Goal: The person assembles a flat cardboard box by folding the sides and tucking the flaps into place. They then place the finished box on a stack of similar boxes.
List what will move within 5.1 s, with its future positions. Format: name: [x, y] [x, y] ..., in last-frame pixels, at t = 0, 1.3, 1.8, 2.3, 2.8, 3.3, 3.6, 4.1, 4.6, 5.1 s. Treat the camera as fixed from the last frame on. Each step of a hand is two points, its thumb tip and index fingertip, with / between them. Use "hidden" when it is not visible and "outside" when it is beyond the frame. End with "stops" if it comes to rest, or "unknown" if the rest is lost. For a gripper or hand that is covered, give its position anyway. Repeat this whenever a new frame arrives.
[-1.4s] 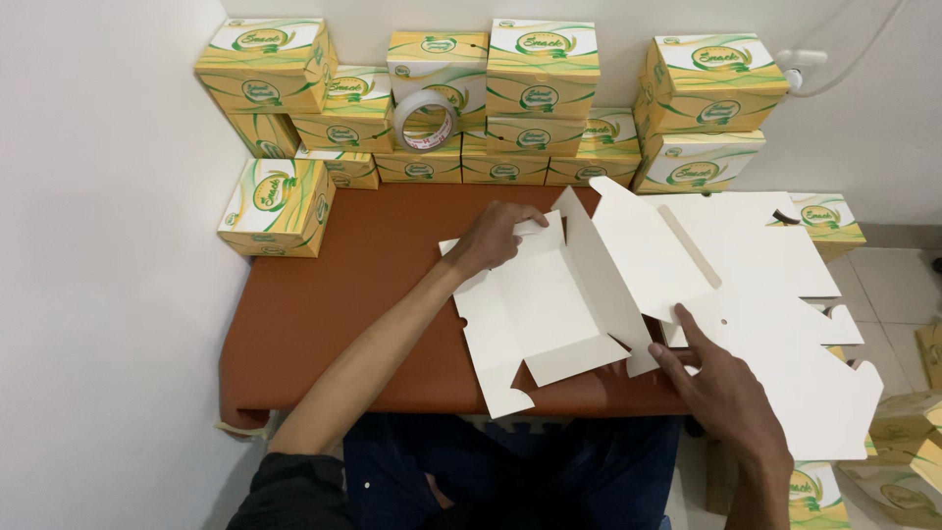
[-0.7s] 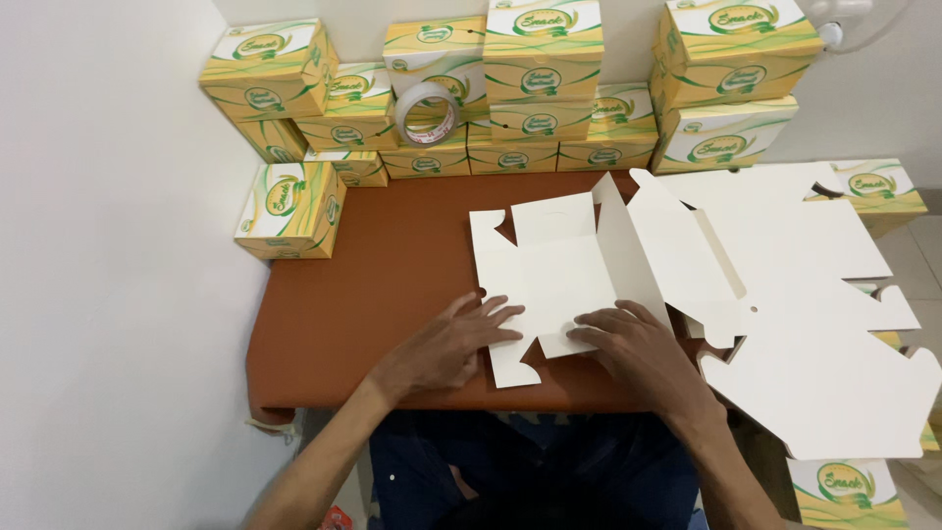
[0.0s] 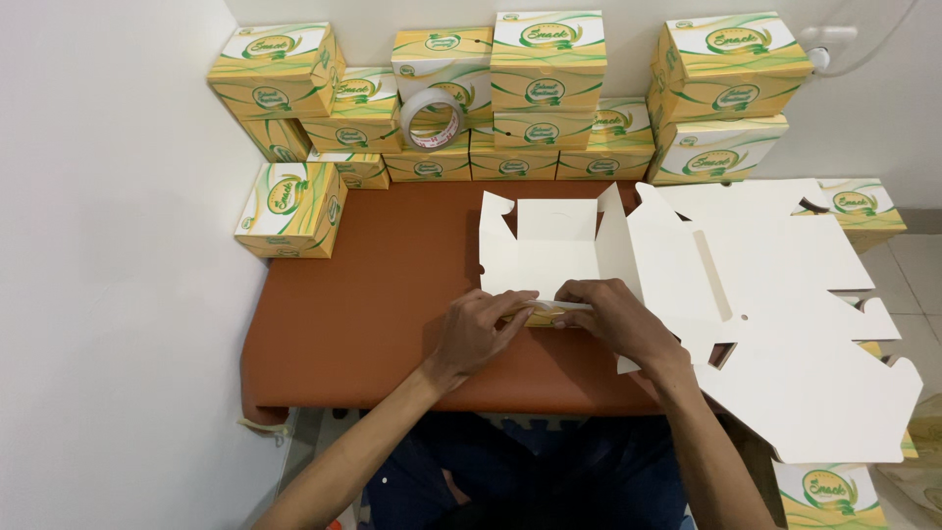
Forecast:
left hand: [533, 309]/[537, 301] [543, 314]/[550, 298] [552, 318]/[558, 305] [551, 316]/[548, 302] [555, 315]/[562, 303] stops
right hand: [561, 319]/[556, 311] [563, 320]/[562, 319] [576, 322]/[567, 315] [577, 318]/[565, 296] [583, 315]/[575, 308] [633, 357]/[595, 303] [604, 308]/[602, 298] [593, 307]/[589, 302] [592, 311]/[591, 303] [585, 311]/[588, 305]

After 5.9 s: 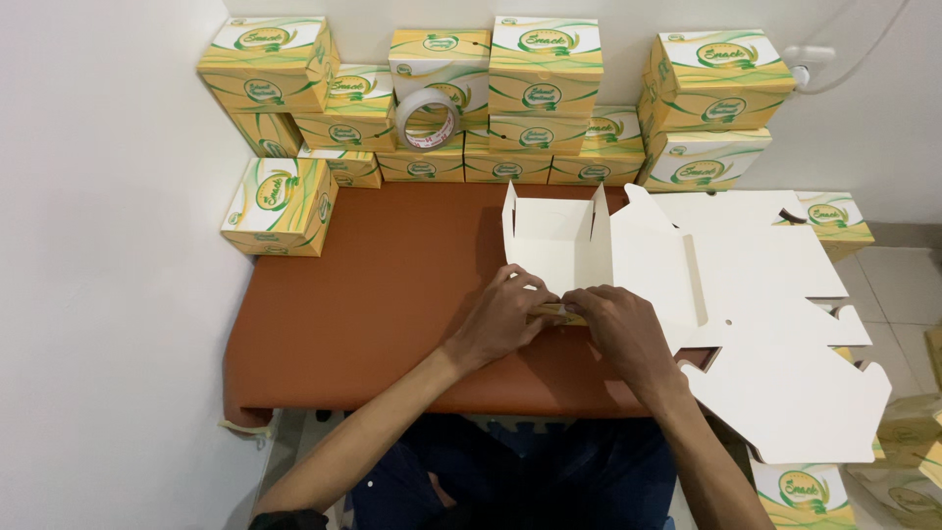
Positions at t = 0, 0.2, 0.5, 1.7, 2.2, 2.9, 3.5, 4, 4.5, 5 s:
yellow and white cardboard snack box: [567, 259] [566, 258] [534, 275] [530, 284] [526, 280] [511, 270] [516, 269] [520, 269] [519, 267] [509, 266]
left hand: [544, 318]/[554, 302] [541, 343]/[553, 280] [503, 319]/[505, 316] [504, 311]/[505, 317] [491, 322]/[492, 330] [515, 326]/[516, 307] [522, 326]/[517, 309] [521, 323]/[519, 308] [522, 324]/[526, 307] [521, 325]/[519, 298]
right hand: [574, 305]/[569, 305] [578, 308]/[570, 312] [580, 323]/[577, 320] [599, 310]/[587, 299] [570, 359]/[549, 334] [560, 306]/[574, 302] [550, 314]/[552, 304] [544, 318]/[553, 309] [533, 314]/[546, 306] [528, 312]/[536, 295]

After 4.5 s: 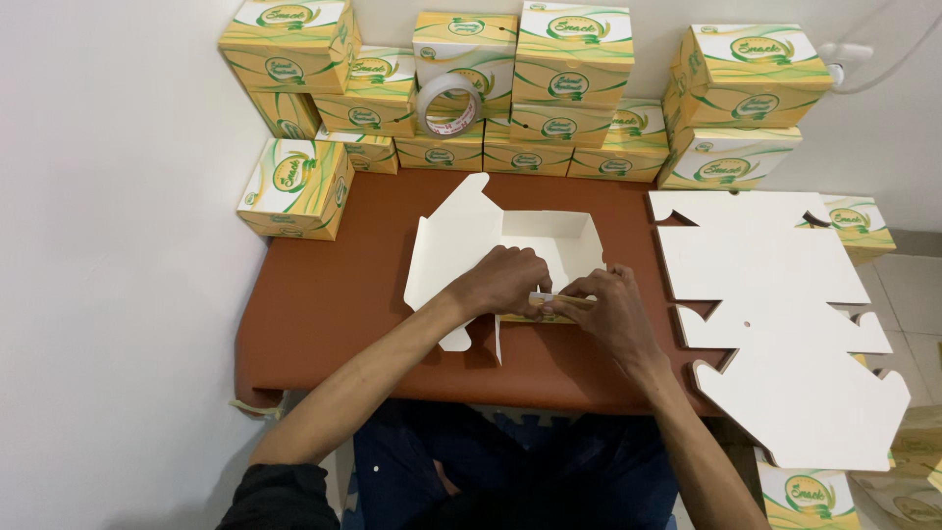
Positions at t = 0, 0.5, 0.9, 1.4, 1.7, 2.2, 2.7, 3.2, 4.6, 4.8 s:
left hand: [537, 317]/[542, 299] [536, 317]/[534, 291] [544, 328]/[547, 281] [510, 320]/[523, 315] [526, 302]/[515, 297] [535, 305]/[527, 298] [543, 319]/[539, 299] [537, 310]/[537, 293] [536, 313]/[542, 298] [537, 317]/[546, 301]
right hand: [548, 307]/[561, 299] [544, 305]/[552, 288] [552, 302]/[558, 296] [556, 319]/[566, 307] [550, 321]/[558, 304] [549, 320]/[556, 301] [548, 320]/[556, 300] [546, 321]/[553, 298] [580, 309]/[596, 270] [571, 319]/[593, 268]

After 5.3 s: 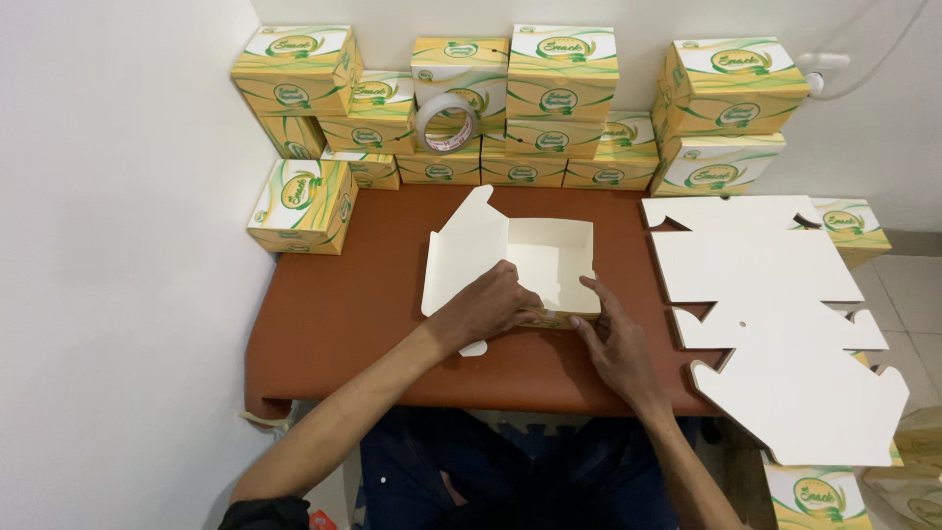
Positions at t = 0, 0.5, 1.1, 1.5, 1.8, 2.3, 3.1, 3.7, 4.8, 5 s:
yellow and white cardboard snack box: [534, 269] [536, 269] [569, 309] [568, 305] [537, 284] [566, 270] [556, 270] [555, 278] stops
left hand: [539, 324]/[551, 309] [536, 323]/[545, 308] [506, 308]/[531, 315] [484, 238]/[466, 258] [493, 227]/[482, 193] [494, 225]/[504, 197] [486, 246]/[497, 217] [497, 274]/[500, 242] [514, 298]/[524, 265] [515, 297]/[523, 261]
right hand: [574, 318]/[583, 276] [590, 282]/[596, 255] [599, 298]/[637, 260] [625, 239]/[663, 234] [625, 215]/[634, 220] [618, 212]/[613, 175] [606, 257]/[611, 207] [602, 268]/[600, 234] [599, 291]/[597, 250] [596, 298]/[598, 253]

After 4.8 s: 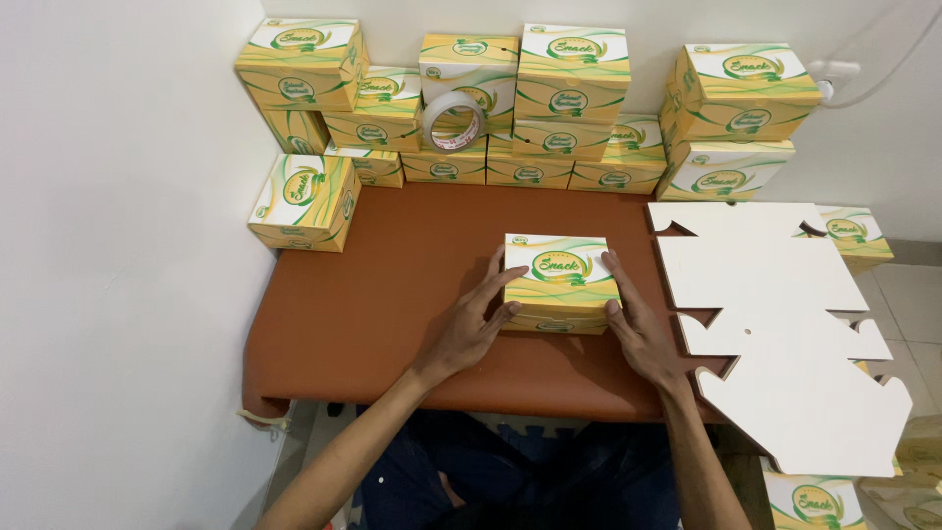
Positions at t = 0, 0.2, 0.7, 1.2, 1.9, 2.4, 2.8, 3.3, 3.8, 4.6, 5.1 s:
yellow and white cardboard snack box: [558, 283] [558, 283] [557, 283] [559, 285] [555, 284] [559, 283] [540, 264] [345, 182] [300, 167] [291, 163] [290, 152]
left hand: [521, 303]/[531, 268] [523, 301]/[531, 265] [522, 304]/[528, 268] [527, 294]/[528, 273] [538, 276]/[528, 234] [539, 275]/[528, 232] [518, 275]/[477, 225] [353, 226]/[277, 186] [325, 204]/[254, 181] [331, 207]/[250, 173] [576, 245]/[575, 250]
right hand: [607, 297]/[605, 255] [604, 303]/[605, 258] [600, 311]/[604, 265] [611, 284]/[603, 266] [587, 259]/[600, 228] [603, 264]/[618, 234] [588, 274]/[596, 249] [378, 158]/[368, 140] [313, 162]/[349, 139] [362, 169]/[379, 152] [692, 233]/[685, 223]

